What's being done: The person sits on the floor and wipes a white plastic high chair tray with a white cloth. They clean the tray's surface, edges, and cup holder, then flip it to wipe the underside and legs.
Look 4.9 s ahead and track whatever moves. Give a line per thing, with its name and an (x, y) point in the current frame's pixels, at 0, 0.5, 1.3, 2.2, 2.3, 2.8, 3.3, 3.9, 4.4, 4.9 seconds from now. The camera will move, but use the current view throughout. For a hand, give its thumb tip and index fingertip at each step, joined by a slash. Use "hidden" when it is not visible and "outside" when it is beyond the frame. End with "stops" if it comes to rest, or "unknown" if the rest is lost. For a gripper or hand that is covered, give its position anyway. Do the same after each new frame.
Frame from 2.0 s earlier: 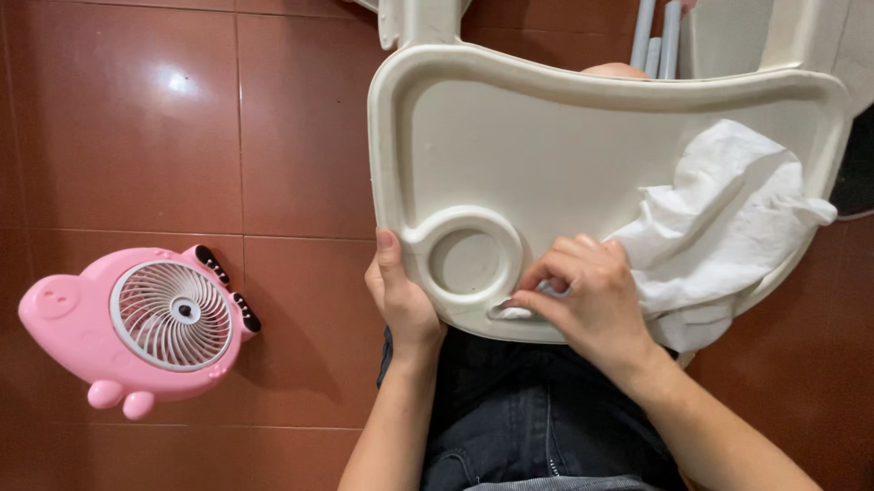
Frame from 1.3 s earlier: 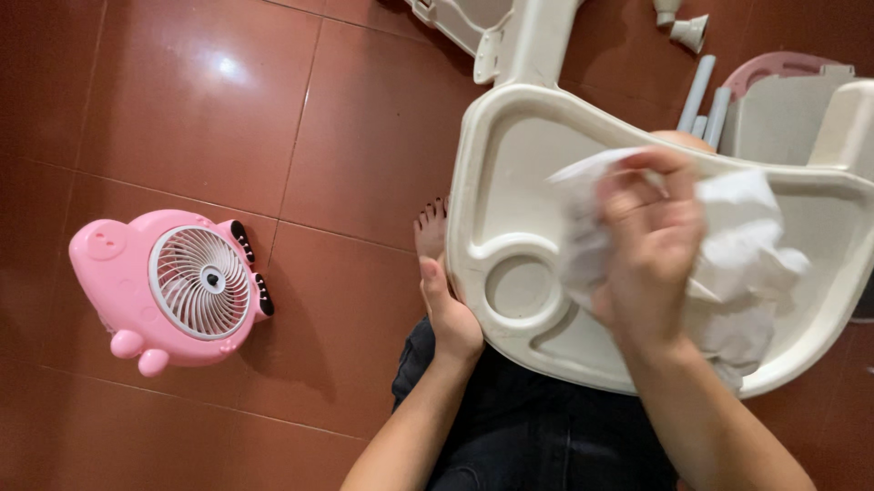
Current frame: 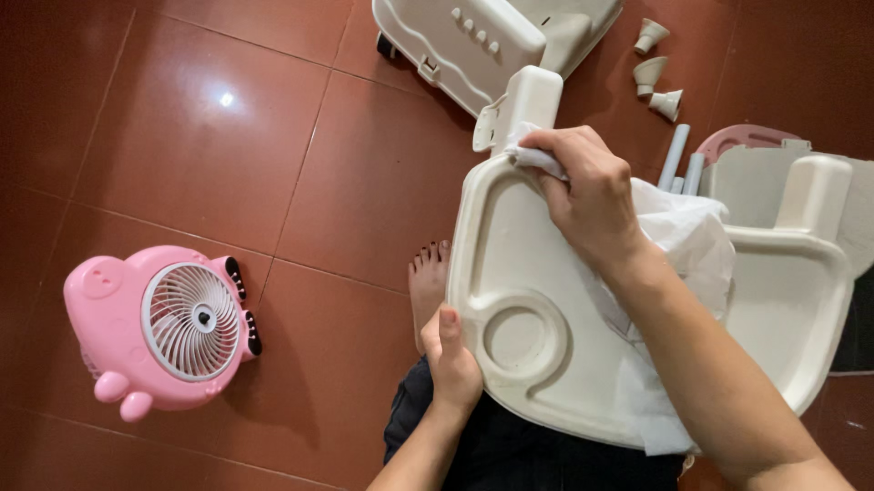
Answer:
white plastic high chair tray: (642, 311) (626, 319) (598, 327) (684, 331) (697, 334) (735, 344) (729, 345) (685, 352) (670, 352) (661, 343)
white cloth: (676, 266) (647, 283) (624, 259) (605, 274) (604, 261) (586, 262) (585, 268) (586, 269) (584, 263) (578, 270)
left hand: (447, 311)/(483, 314) (451, 319)/(488, 299) (421, 307)/(473, 284) (516, 157)/(509, 144) (511, 149)/(500, 137) (490, 167)/(476, 161) (466, 203)/(457, 203) (463, 261)/(451, 261) (491, 177)/(478, 172) (458, 252)/(447, 257)
right hand: (539, 165)/(536, 138) (522, 167)/(503, 143) (641, 147)/(655, 128) (551, 317)/(572, 279) (544, 321)/(570, 280) (535, 323)/(548, 283) (537, 319)/(543, 292) (545, 316)/(550, 299) (539, 316)/(548, 293) (542, 316)/(545, 300)

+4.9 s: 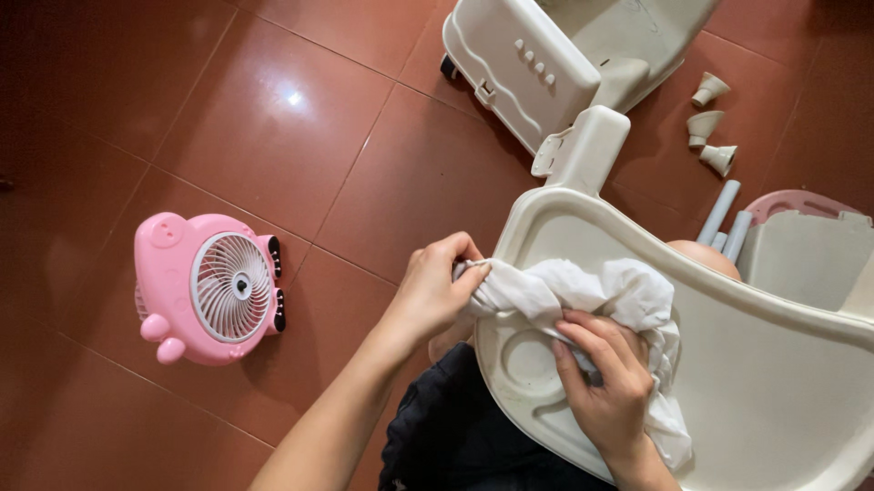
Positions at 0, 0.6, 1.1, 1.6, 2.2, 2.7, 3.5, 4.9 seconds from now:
white plastic high chair tray: (676, 375) (681, 384) (619, 359) (619, 359) (640, 370) (655, 374) (671, 379) (691, 378)
white cloth: (601, 300) (603, 295) (584, 357) (568, 353) (596, 332) (570, 323) (580, 336) (582, 321)
left hand: (486, 262)/(474, 265) (518, 208)/(505, 206) (471, 390)/(471, 365) (515, 323)/(509, 315) (479, 232)/(478, 226) (472, 267)/(481, 260) (493, 216)/(485, 221) (485, 208)/(478, 213)
right hand: (557, 339)/(564, 323) (559, 338)/(567, 321) (665, 344)/(663, 343) (578, 335)/(585, 307) (502, 324)/(527, 276) (563, 271)/(562, 268) (478, 367)/(504, 301) (514, 327)/(524, 307)

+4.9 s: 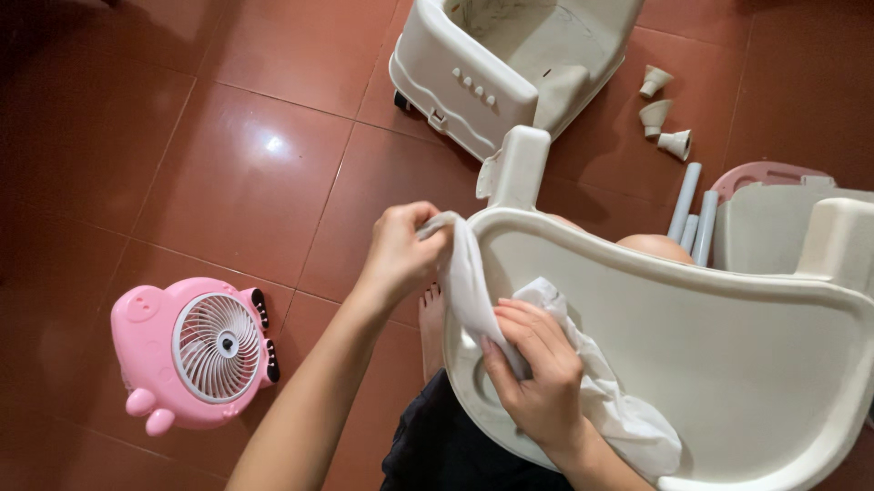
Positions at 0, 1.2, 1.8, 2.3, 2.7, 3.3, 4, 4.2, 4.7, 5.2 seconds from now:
white plastic high chair tray: (653, 361) (626, 359) (620, 357) (620, 357) (638, 367) (630, 358) (635, 361) (638, 366) (653, 360) (651, 355)
white cloth: (553, 321) (533, 340) (528, 336) (507, 339) (529, 364) (544, 335) (570, 315) (563, 292) (610, 302) (684, 332)
left hand: (448, 226)/(443, 232) (454, 304)/(451, 311) (481, 351)/(462, 352) (410, 325)/(427, 308) (446, 294)/(460, 297) (455, 325)/(465, 304) (445, 321)/(469, 292) (458, 323)/(467, 295) (462, 309)/(472, 292) (476, 306)/(474, 290)
right hand: (487, 338)/(492, 318) (504, 389)/(513, 394) (541, 345)/(545, 319) (489, 312)/(499, 291) (477, 311)/(485, 299) (490, 285)/(499, 279) (523, 292)/(528, 287) (498, 277)/(498, 266) (572, 265)/(583, 248) (633, 271)/(641, 272)

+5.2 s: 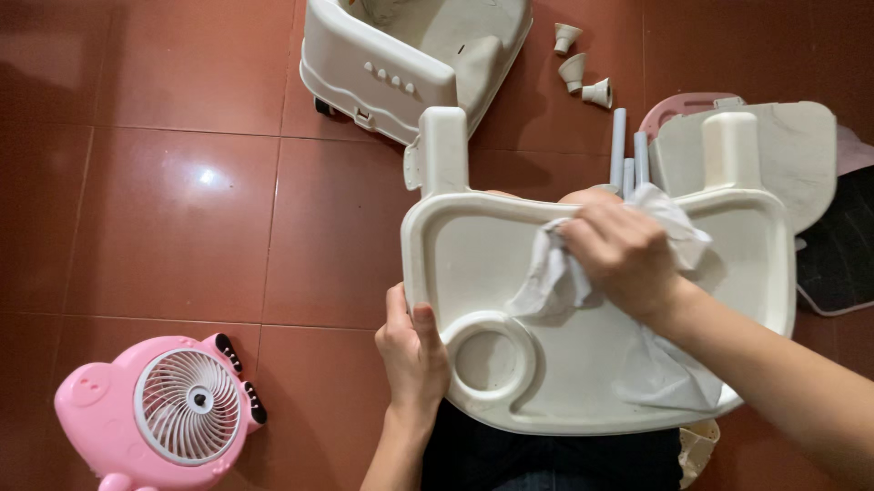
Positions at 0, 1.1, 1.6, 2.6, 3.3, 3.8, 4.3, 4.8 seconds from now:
white plastic high chair tray: (598, 311) (596, 317) (604, 314) (581, 301) (539, 309) (539, 309) (539, 309) (551, 297)
white cloth: (628, 280) (634, 291) (737, 288) (510, 326) (538, 327) (481, 365) (452, 412) (453, 426)
left hand: (423, 305)/(427, 287) (440, 303)/(429, 293) (408, 243)/(409, 226) (365, 346)/(431, 284) (419, 365)/(381, 324) (385, 355)/(379, 348) (380, 318)/(377, 308) (378, 330)/(376, 315)
right hand: (571, 232)/(577, 231) (610, 251)/(622, 243) (811, 202)/(804, 206) (437, 373)/(402, 358) (529, 225)/(511, 229) (466, 293)/(466, 268) (434, 470)/(408, 430) (460, 283)/(466, 279)

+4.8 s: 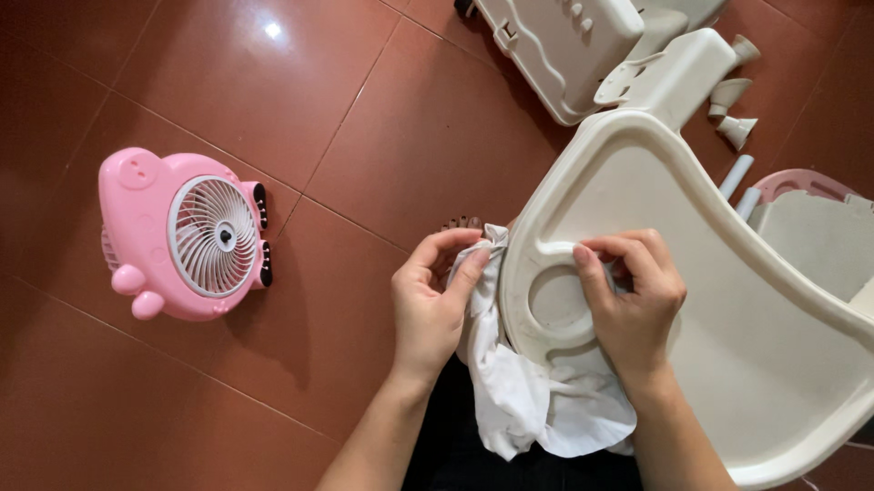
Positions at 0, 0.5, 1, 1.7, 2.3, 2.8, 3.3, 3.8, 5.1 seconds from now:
white plastic high chair tray: (686, 311) (688, 315) (692, 320) (686, 317) (696, 325) (723, 322) (747, 324) (728, 307) (710, 325)
white cloth: (519, 382) (522, 383) (521, 381) (545, 401) (523, 375) (542, 320) (529, 290) (523, 382) (724, 288)
left hand: (484, 256)/(485, 241) (506, 246)/(507, 239) (510, 251)/(505, 253) (510, 344)/(499, 342) (511, 244)/(504, 241) (568, 157)/(570, 152) (608, 108)/(614, 98) (486, 296)/(493, 278) (549, 228)/(545, 209)
right hand: (580, 252)/(590, 251) (583, 249)/(592, 252) (581, 251)/(591, 255) (583, 247)/(592, 253) (585, 246)/(596, 261) (584, 243)/(598, 258) (572, 252)/(588, 249) (593, 233)/(593, 236) (719, 291)/(748, 268)

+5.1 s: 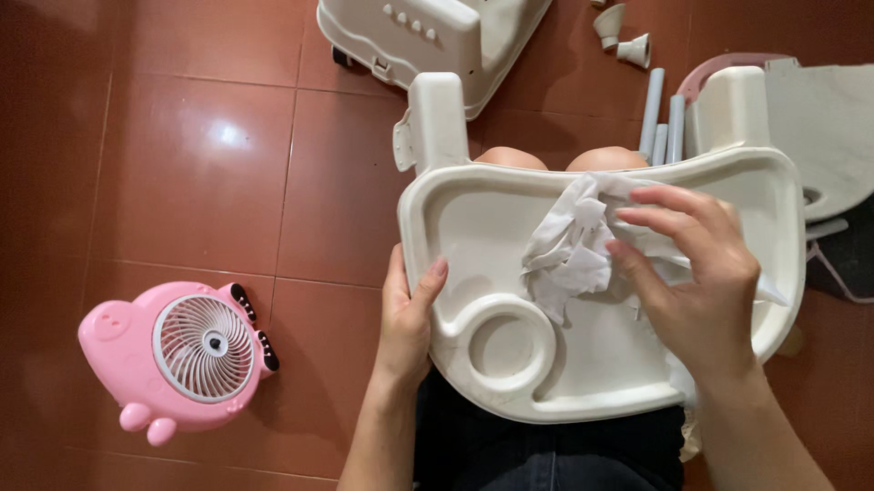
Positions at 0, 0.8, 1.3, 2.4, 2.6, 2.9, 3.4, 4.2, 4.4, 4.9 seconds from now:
white plastic high chair tray: (601, 286) (601, 284) (609, 292) (593, 288) (599, 286) (612, 295) (620, 276) (605, 272) (604, 276) (599, 275)
white cloth: (601, 245) (628, 237) (672, 253) (633, 251) (656, 265) (642, 260) (763, 319) (610, 322) (596, 324) (598, 322)
left hand: (436, 260)/(439, 237) (481, 329)/(451, 285) (480, 326)/(452, 283) (483, 328)/(458, 290) (486, 328)/(461, 289) (487, 328)/(461, 286) (447, 296)/(451, 268) (410, 308)/(446, 274) stops
right hand: (597, 250)/(612, 218) (500, 199)/(507, 197) (561, 201)/(576, 201) (512, 198)/(514, 196) (546, 199)/(546, 197) (508, 203)/(514, 198) (668, 257)/(675, 257) (519, 366)/(535, 348) (505, 367)/(527, 364) (487, 368)/(494, 320)

